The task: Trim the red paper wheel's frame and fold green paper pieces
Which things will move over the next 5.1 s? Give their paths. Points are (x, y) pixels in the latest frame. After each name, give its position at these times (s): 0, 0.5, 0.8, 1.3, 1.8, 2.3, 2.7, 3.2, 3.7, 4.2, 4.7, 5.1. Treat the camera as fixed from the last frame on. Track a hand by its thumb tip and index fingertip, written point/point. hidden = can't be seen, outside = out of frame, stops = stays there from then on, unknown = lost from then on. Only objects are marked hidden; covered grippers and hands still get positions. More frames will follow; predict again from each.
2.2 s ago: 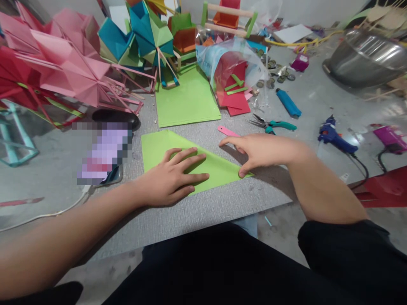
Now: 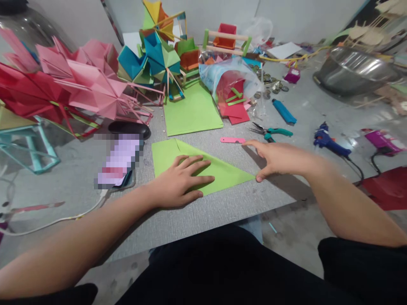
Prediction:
folded green paper sheet: (193, 170) (191, 170) (188, 170) (190, 172) (187, 174) (192, 173) (195, 171) (193, 172) (238, 179) (210, 184) (198, 187) (196, 185)
left hand: (202, 193)/(214, 180) (203, 194)/(214, 180) (203, 192)/(212, 174) (197, 169)/(188, 141) (197, 171)/(186, 141) (198, 170)/(185, 139) (197, 169)/(185, 140) (189, 159)/(183, 138) (160, 157)/(179, 143) (191, 203)/(192, 190) (193, 197)/(183, 178) (194, 197)/(182, 175)
right hand: (257, 180)/(242, 145) (225, 189)/(212, 173) (222, 217)/(211, 170) (222, 215)/(212, 171) (189, 185)/(186, 154) (234, 207)/(231, 169) (264, 196)/(259, 187) (238, 173)/(242, 175) (289, 222)/(283, 241) (249, 248)/(239, 236) (201, 158)/(200, 139) (203, 159)/(205, 140)

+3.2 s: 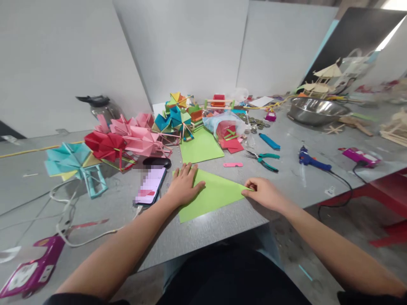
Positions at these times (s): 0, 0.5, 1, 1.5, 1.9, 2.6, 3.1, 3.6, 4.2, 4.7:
folded green paper sheet: (205, 191) (239, 188) (220, 198) (210, 204) (209, 203) (224, 202) (227, 200) (216, 195) stops
left hand: (201, 181)/(196, 165) (182, 178)/(194, 168) (206, 215)/(206, 206) (207, 213)/(197, 198) (207, 212)/(197, 195) (210, 224)/(204, 200) (215, 249)/(210, 211) (205, 231)/(210, 218) (219, 251)/(212, 209) (218, 248)/(210, 208)
right hand: (241, 189)/(245, 192) (283, 217)/(278, 230) (259, 250)/(250, 242) (211, 180)/(208, 166) (212, 181)/(212, 166) (211, 178)/(211, 169) (216, 173)/(214, 173) (220, 194)/(221, 199) (214, 202)/(201, 196) (214, 209)/(197, 194)

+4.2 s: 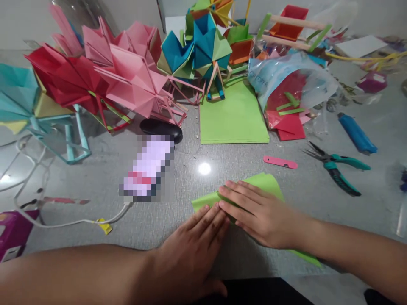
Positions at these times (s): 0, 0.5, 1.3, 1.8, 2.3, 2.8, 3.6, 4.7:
folded green paper sheet: (247, 208) (247, 210) (246, 210) (244, 209) (240, 209) (240, 210) (222, 219) (207, 218)
small pink cutter: (280, 162) (280, 162) (280, 162) (280, 162) (280, 162) (280, 162) (280, 162) (264, 153)
left hand: (231, 291)/(230, 220) (230, 284)/(228, 220) (230, 279)/(218, 215) (230, 277)/(218, 216) (227, 276)/(219, 214) (222, 276)/(218, 212) (223, 203)/(205, 164) (229, 212)/(224, 177)
right hand: (238, 217)/(219, 204) (234, 222)/(215, 198) (235, 222)/(217, 200) (235, 223)/(219, 200) (235, 224)/(233, 189) (242, 222)/(253, 178) (236, 225)/(236, 189) (266, 156)/(262, 153)

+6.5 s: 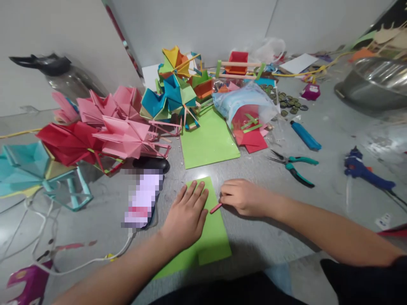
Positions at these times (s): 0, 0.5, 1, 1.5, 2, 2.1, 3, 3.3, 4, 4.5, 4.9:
small pink cutter: (218, 206) (221, 231) (224, 254) (227, 263) (229, 272) (232, 280) (213, 187) (213, 175) (217, 212) (225, 251) (227, 260)
left hand: (204, 209)/(207, 192) (210, 228)/(208, 193) (213, 225)/(206, 188) (212, 224)/(206, 186) (211, 223)/(206, 186) (212, 223)/(206, 186) (214, 226)/(205, 187) (214, 226)/(205, 187) (204, 209)/(201, 183) stops
right hand: (223, 200)/(225, 205) (230, 221)/(231, 228) (229, 241)/(234, 247) (230, 249)/(233, 254) (233, 256)/(236, 262) (235, 258)/(238, 267) (217, 188)/(223, 193) (216, 177)/(220, 182) (217, 201)/(218, 205) (226, 233)/(226, 241) (229, 241)/(227, 248)

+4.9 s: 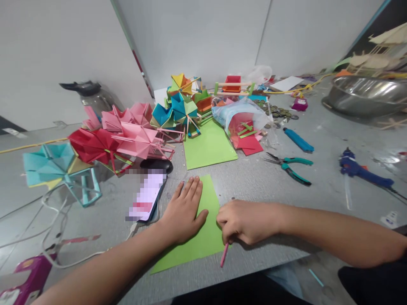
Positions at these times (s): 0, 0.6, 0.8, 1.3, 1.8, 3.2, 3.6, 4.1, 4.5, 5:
folded green paper sheet: (194, 231) (193, 231) (194, 231) (199, 229) (200, 230) (200, 227) (203, 230) (206, 233) (223, 195) (221, 230)
small pink cutter: (225, 253) (231, 257) (233, 258) (216, 206) (211, 188) (225, 168) stops
left hand: (204, 209)/(202, 183) (205, 210)/(202, 183) (205, 210)/(202, 183) (207, 211)/(202, 184) (208, 211)/(203, 184) (213, 218)/(210, 188) (215, 237)/(225, 210) (206, 235)/(211, 203) (216, 238)/(211, 216) (199, 201)/(205, 199)
right hand: (229, 240)/(226, 247) (234, 241)/(233, 252) (235, 242)/(235, 253) (224, 207)/(231, 211) (215, 193)/(224, 199) (212, 222)/(214, 205) (214, 198)/(209, 186) (222, 185)/(224, 180) (235, 160)/(238, 157) (255, 168)/(233, 165)

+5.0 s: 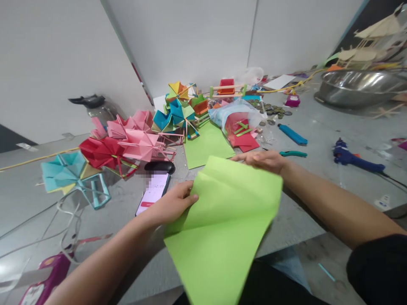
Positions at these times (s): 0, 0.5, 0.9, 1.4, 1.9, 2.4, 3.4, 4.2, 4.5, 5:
folded green paper sheet: (223, 220) (227, 208) (228, 215) (227, 215) (227, 216) (226, 218) (225, 215) (223, 208) stops
left hand: (200, 195)/(207, 194) (184, 176)/(189, 172) (224, 225)/(223, 202) (224, 231)/(218, 199) (224, 240)/(218, 199) (226, 239)/(218, 198) (219, 224)/(216, 196) (219, 223)/(217, 200) (219, 223)/(216, 200) (218, 221)/(220, 202)
right hand: (250, 161)/(230, 162) (226, 185)/(217, 171) (224, 184)/(220, 179) (224, 182)/(219, 181) (227, 176)/(225, 178) (227, 177)/(225, 179) (228, 177)/(226, 176) (227, 179)/(227, 182) (228, 179)/(226, 180) (234, 183)/(232, 186)

